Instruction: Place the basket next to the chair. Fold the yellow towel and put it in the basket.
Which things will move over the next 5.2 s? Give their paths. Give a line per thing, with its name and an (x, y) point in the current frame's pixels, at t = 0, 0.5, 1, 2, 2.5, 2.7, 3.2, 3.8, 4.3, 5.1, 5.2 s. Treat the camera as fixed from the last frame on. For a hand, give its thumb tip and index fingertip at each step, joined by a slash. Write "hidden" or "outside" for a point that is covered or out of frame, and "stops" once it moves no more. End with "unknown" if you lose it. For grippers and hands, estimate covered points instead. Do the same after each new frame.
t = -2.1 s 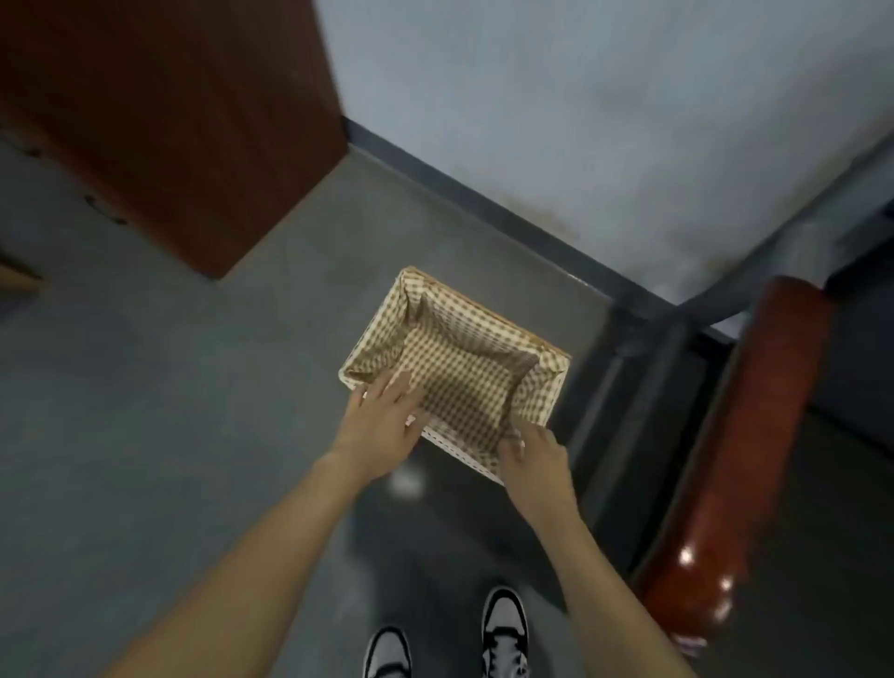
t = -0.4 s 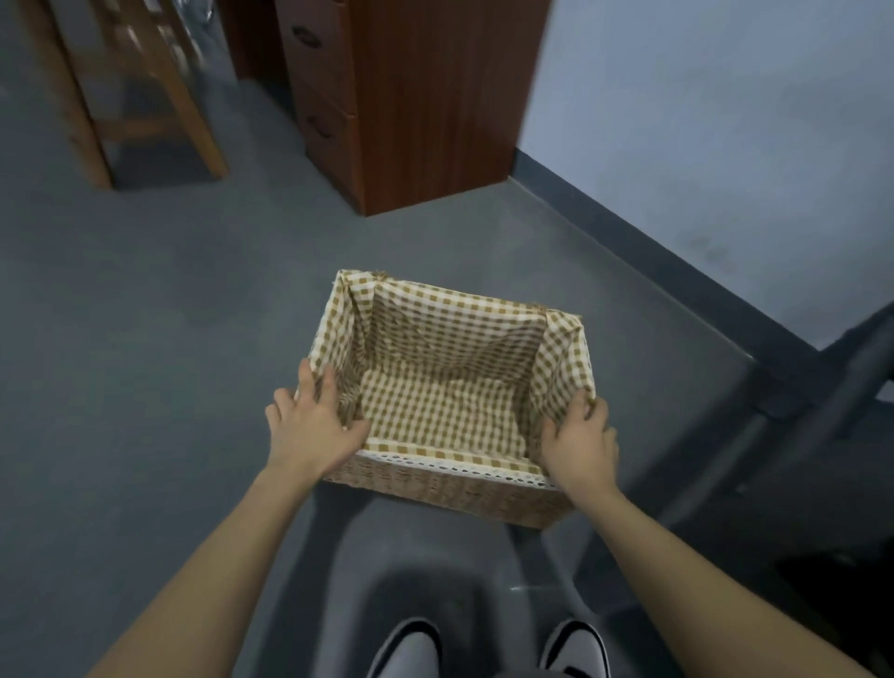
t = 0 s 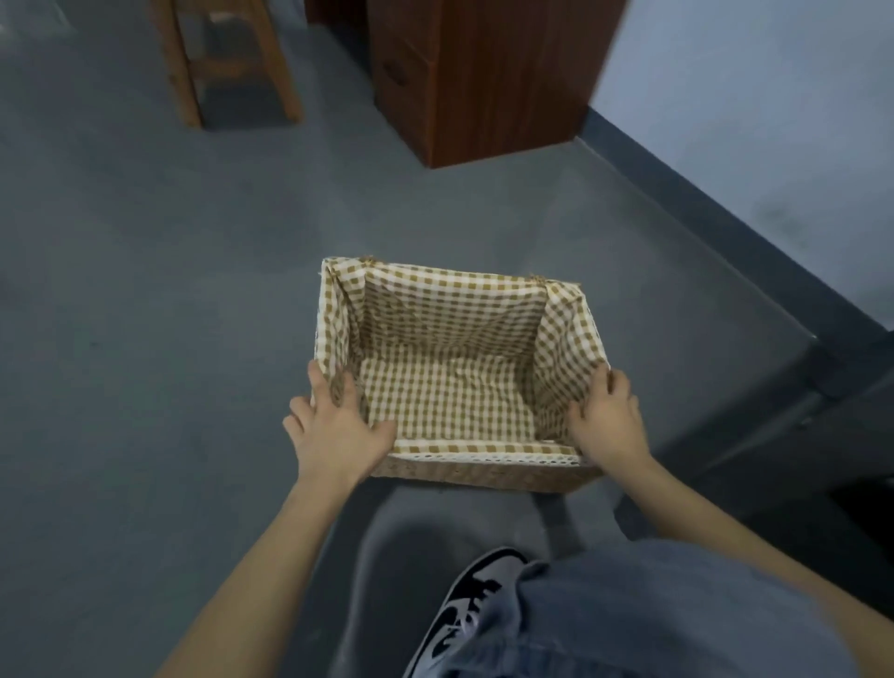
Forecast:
wicker basket with checkered lining: (455, 377) (439, 438) (455, 457) hidden hidden hidden hidden hidden hidden (766, 464) (766, 464)
left hand: (391, 416)/(346, 368) (392, 542)/(304, 491) (462, 494)/(408, 431) unknown
right hand: (575, 402)/(604, 364) (578, 416)/(591, 375) (617, 417)/(612, 379) unknown

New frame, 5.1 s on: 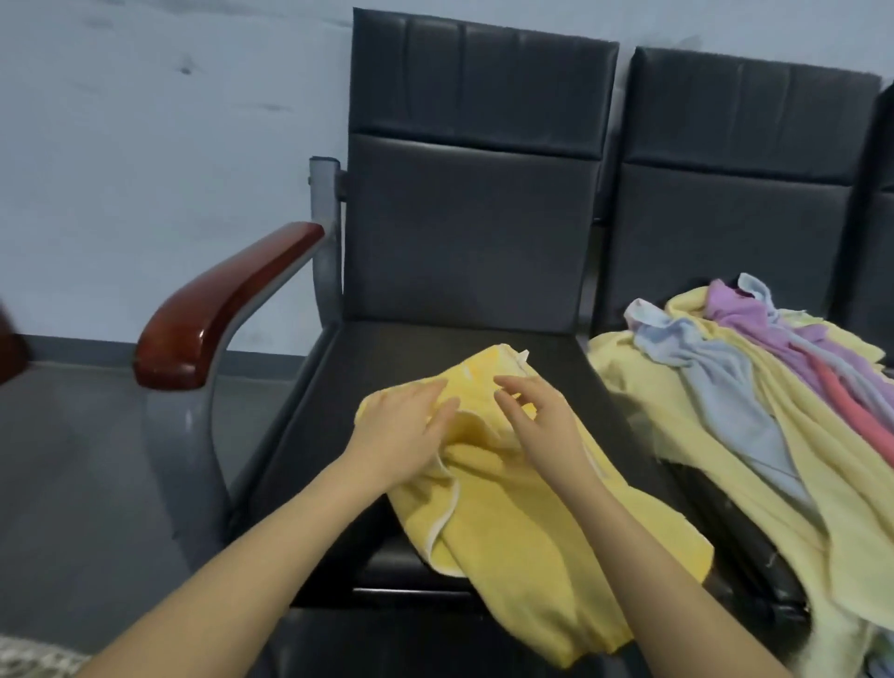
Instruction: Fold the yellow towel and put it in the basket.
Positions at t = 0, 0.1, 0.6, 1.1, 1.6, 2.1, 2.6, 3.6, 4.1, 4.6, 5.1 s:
bright yellow towel with white trim: (517, 496) (513, 493) (513, 488) (501, 485) (499, 496) (489, 492) (534, 491) (530, 499) (485, 348) (557, 320) (536, 350)
left hand: (453, 396)/(445, 371) (471, 446)/(454, 408) (449, 402)/(460, 398) (394, 391)/(384, 375) (395, 376)/(393, 368) (383, 372)/(383, 352) (466, 381)/(473, 358) (418, 377)/(424, 377) (413, 115)/(422, 120) (394, 49)/outside (374, 94)/(378, 96)
right hand: (500, 391)/(491, 380) (516, 414)/(514, 405) (512, 419)/(501, 416) (481, 405)/(487, 388) (450, 444)/(454, 453) (473, 422)/(472, 415) (615, 397)/(604, 377) (562, 388)/(553, 382) (687, 169)/(689, 147) (862, 127)/(864, 73) (851, 198)/(835, 170)

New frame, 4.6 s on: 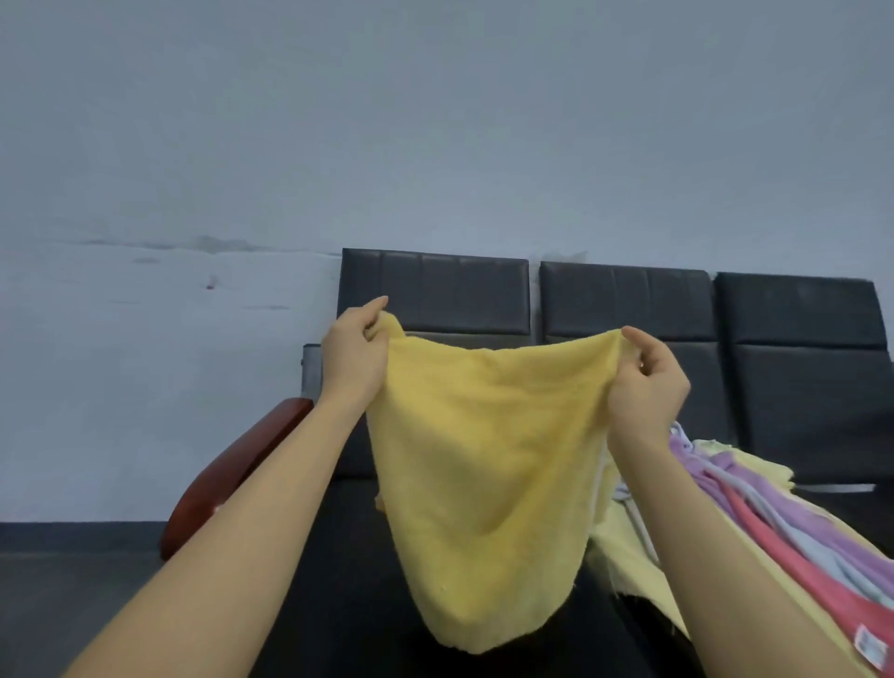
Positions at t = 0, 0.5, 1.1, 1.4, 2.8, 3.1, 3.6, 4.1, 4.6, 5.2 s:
bright yellow towel with white trim: (492, 475) (482, 500) (503, 466) (485, 523) (450, 500) (456, 574) (454, 563) (459, 564) (445, 609) (436, 633)
left hand: (377, 324)/(383, 293) (364, 345)/(366, 342) (360, 303)/(341, 284) (354, 342)/(347, 356) (329, 465)/(337, 468) (328, 525)/(334, 530) (356, 490)/(356, 494) (414, 509)/(408, 494) (413, 589)/(396, 558) (333, 609)/(327, 587)
right hand: (632, 355)/(625, 329) (646, 389)/(636, 371) (652, 341)/(656, 305) (642, 373)/(633, 372) (573, 461)/(564, 461) (574, 520)/(567, 530) (554, 502)/(552, 506) (517, 517)/(521, 503) (477, 588)/(477, 561) (434, 617)/(429, 584)

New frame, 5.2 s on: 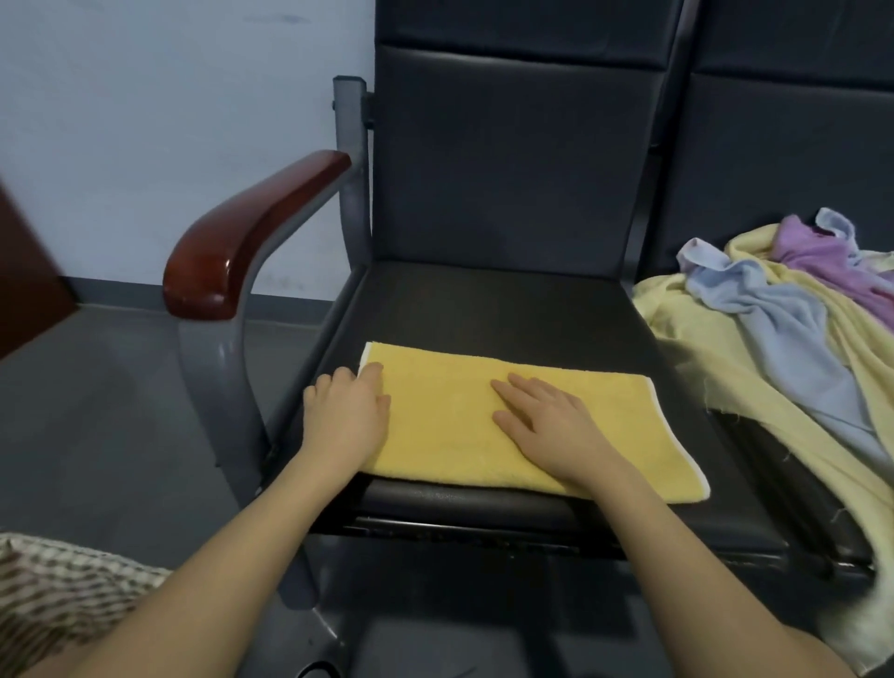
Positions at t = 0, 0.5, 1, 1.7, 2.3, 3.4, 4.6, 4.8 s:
bright yellow towel with white trim: (496, 424) (497, 412) (559, 423) (564, 418) (530, 391) (549, 391) (560, 387) (545, 392)
left hand: (381, 388)/(375, 365) (416, 314)/(410, 267) (603, 330)/(592, 296) (558, 431)/(548, 390) (522, 411)/(514, 369) (499, 407)/(494, 381) (530, 369)/(512, 369) (501, 362)/(497, 342)
right hand: (496, 409)/(490, 375) (448, 390)/(445, 370) (633, 384)/(614, 408) (637, 406)/(633, 369) (565, 402)/(571, 374) (575, 457)/(588, 419) (603, 368)/(588, 353) (595, 372)/(572, 369)

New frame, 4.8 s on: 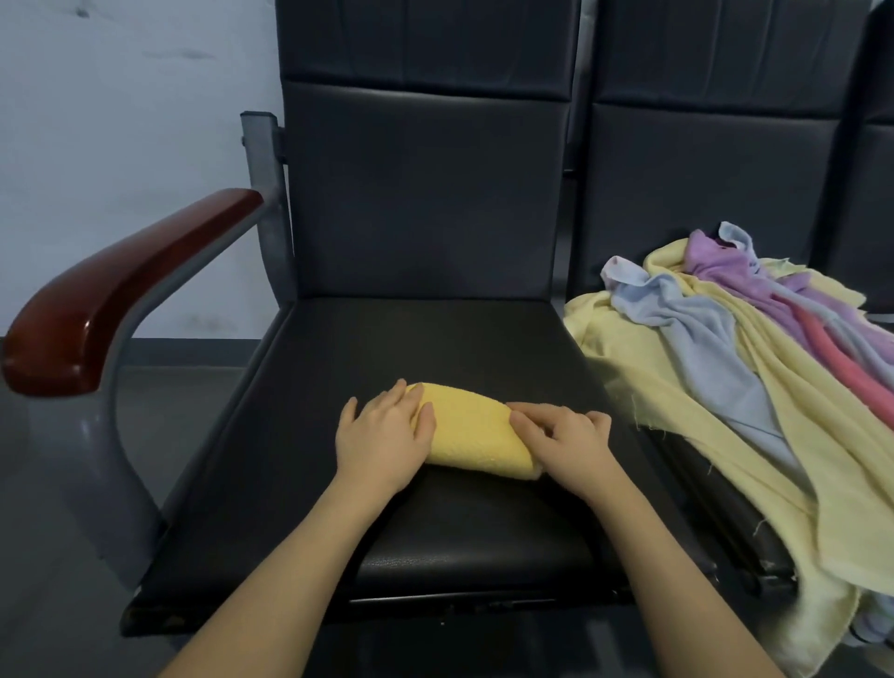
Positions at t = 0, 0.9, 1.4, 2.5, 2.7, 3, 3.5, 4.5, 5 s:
bright yellow towel with white trim: (472, 429) (431, 442) (98, 483) outside outside outside outside hidden hidden
left hand: (424, 402)/(422, 379) (394, 385)/(373, 360) (5, 404)/outside outside outside outside outside (409, 376)/(424, 330) (686, 352)/(693, 334)
right hand: (518, 405)/(498, 401) (475, 449)/(470, 429) (187, 487)/(165, 457) outside outside outside outside (467, 391)/(464, 369) (744, 368)/(750, 360)

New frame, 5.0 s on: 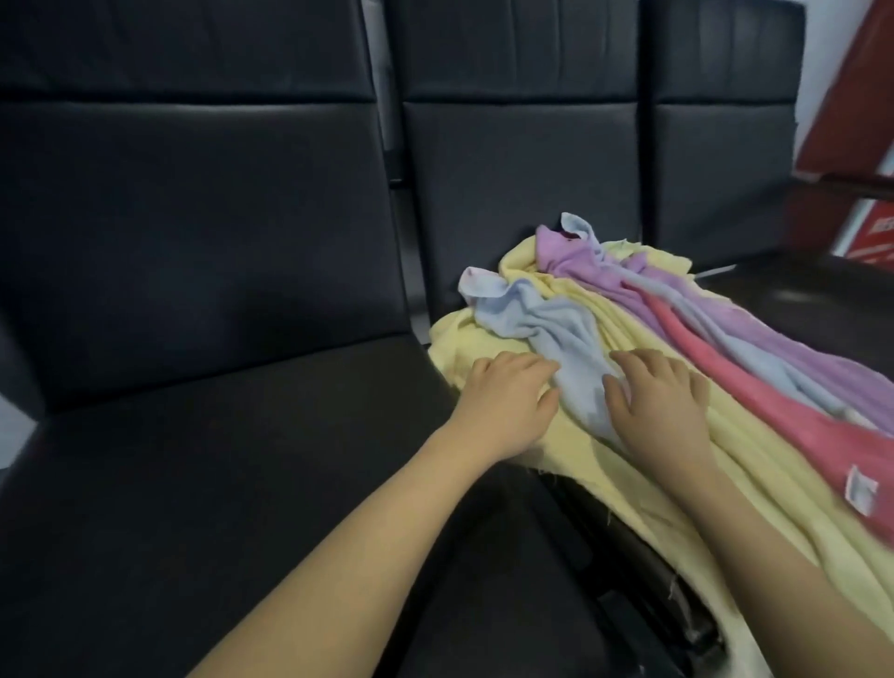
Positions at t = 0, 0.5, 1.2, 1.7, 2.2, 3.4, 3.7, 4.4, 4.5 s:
pale yellow towel: (726, 447) (726, 447) (651, 405) (658, 395) (679, 403) outside outside outside outside
left hand: (556, 385)/(559, 357) (599, 373)/(604, 339) (590, 396)/(575, 385) (573, 330)/(575, 325) (490, 164)/(503, 177) (52, 660)/(93, 614) (75, 640)/(49, 600) (133, 630)/(146, 564) (125, 616)/(145, 559)
right hand: (616, 382)/(619, 368) (649, 378)/(639, 375) (648, 389)/(652, 362) (682, 338)/(671, 335) (672, 213)/(647, 191) (348, 564)/(359, 568) (342, 576)/(344, 570) (284, 526)/(260, 538) (281, 534)/(260, 526)

